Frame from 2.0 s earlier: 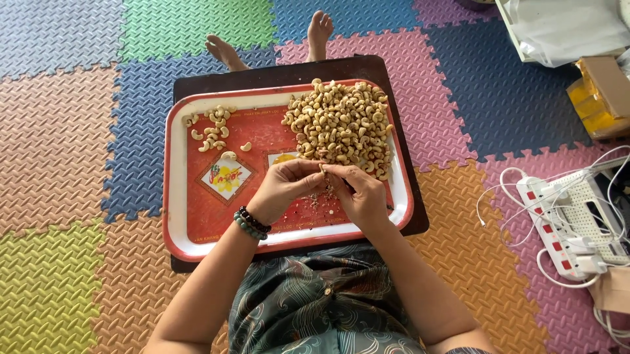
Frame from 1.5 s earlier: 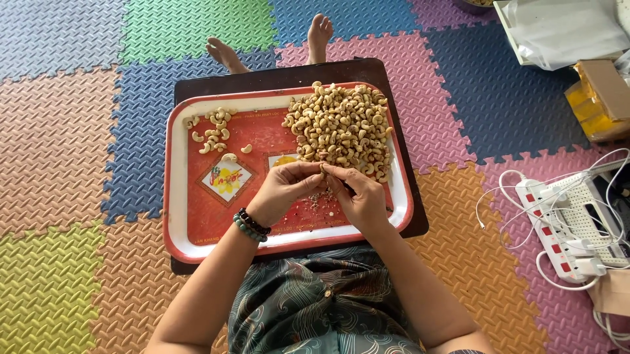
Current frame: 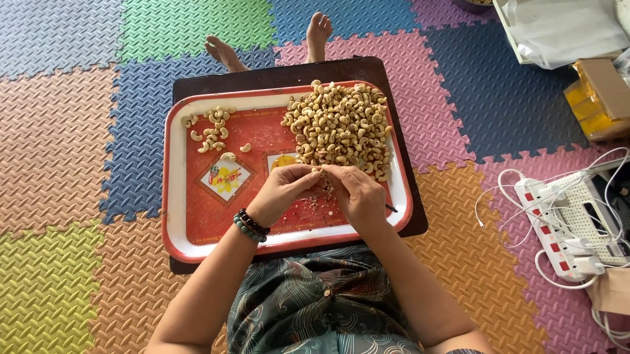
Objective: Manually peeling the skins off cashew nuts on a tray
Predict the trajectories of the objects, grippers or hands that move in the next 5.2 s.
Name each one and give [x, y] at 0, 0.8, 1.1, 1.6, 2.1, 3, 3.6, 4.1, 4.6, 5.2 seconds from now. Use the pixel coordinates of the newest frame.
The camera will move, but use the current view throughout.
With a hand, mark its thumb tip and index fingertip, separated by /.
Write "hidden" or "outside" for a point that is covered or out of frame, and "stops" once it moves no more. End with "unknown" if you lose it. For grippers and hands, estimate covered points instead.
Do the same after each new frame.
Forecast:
left hand: [315, 173]/[321, 169] [315, 172]/[321, 167] [313, 172]/[320, 166] [313, 172]/[317, 160] [315, 175]/[315, 156] [320, 178]/[316, 158] [320, 179]/[317, 162] stops

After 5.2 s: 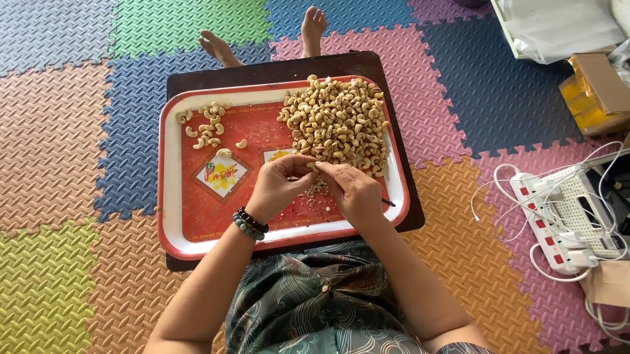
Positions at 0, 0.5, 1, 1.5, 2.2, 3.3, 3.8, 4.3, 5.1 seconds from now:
pale cashew nut: [311, 165] [313, 163] [312, 162] [312, 163] [233, 112] stops
cashew nut with brown skin patches: hidden hidden hidden hidden [302, 169] [314, 166] stops
left hand: [315, 176]/[315, 160] [309, 164]/[310, 153] [306, 163]/[308, 157] [307, 163]/[308, 157] [302, 170]/[298, 166] [308, 170]/[311, 160] [310, 168]/[312, 162] [312, 172]/[315, 158] [311, 171]/[317, 158]
right hand: [321, 174]/[316, 166] [324, 171]/[318, 163] [320, 174]/[314, 163] [320, 173]/[314, 166] [332, 166]/[327, 157] [320, 175]/[314, 170] [321, 172]/[317, 168] [326, 172]/[319, 160] [321, 173]/[317, 158]

